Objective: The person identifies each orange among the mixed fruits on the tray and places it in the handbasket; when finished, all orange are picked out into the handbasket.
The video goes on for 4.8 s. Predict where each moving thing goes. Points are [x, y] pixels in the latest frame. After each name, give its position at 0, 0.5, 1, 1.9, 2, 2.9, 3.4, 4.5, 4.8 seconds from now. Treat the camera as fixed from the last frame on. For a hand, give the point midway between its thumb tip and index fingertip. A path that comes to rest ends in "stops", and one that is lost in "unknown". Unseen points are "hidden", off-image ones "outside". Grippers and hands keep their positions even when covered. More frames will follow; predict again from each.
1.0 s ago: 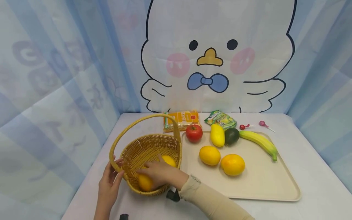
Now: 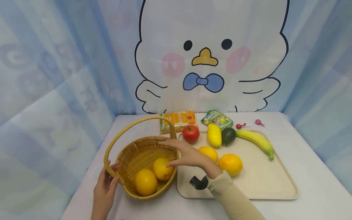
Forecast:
right hand: [164, 154] [196, 140] [218, 138] [235, 143] [236, 144] [235, 151] [233, 153] [227, 158] [231, 156]

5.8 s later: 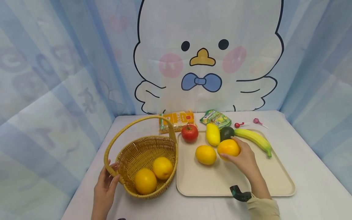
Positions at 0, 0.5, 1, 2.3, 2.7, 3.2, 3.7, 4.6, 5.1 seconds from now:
deep-colored orange: [229, 150] [219, 146] [210, 145] [190, 144] [188, 144] [184, 144] [180, 145] [172, 145] [169, 145]
right hand: [226, 144] [217, 141] [208, 140] [188, 141] [185, 141] [181, 141] [177, 142] [169, 142] [165, 142]

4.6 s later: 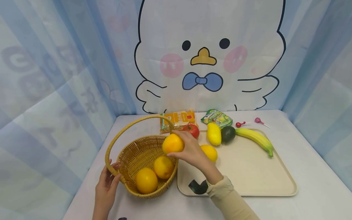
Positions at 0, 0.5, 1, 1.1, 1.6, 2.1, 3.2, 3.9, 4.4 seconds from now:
deep-colored orange: [173, 145] [169, 145] [167, 144] [166, 144] [164, 144] [159, 144] [150, 144] [145, 145] [142, 146]
right hand: [170, 142] [166, 142] [164, 141] [163, 142] [161, 142] [157, 141] [148, 141] [143, 141] [141, 143]

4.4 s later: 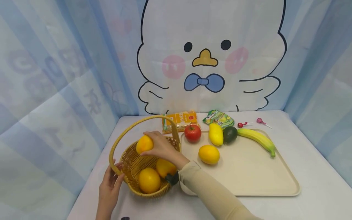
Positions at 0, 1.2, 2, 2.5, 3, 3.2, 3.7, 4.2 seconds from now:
deep-colored orange: [145, 146] [142, 150] [140, 152] [140, 154] [140, 156] [140, 157] stops
right hand: [143, 143] [140, 148] [138, 150] [138, 151] [137, 154] stops

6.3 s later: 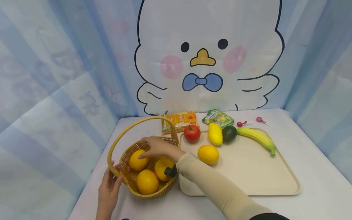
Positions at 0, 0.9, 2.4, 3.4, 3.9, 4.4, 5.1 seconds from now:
right hand: [142, 147] [147, 146] [168, 144] [196, 137] [205, 140] [206, 144] [207, 151]

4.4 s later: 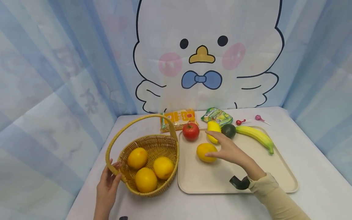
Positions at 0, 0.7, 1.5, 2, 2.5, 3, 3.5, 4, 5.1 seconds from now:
oval yellowish orange: [207, 152] [207, 152] [207, 152] [207, 152] [207, 152] [207, 152] [206, 151] [206, 147] [190, 144]
right hand: [205, 142] [205, 149] [204, 150] [204, 151] [204, 151] [204, 151] [204, 149] [204, 147] [188, 144]

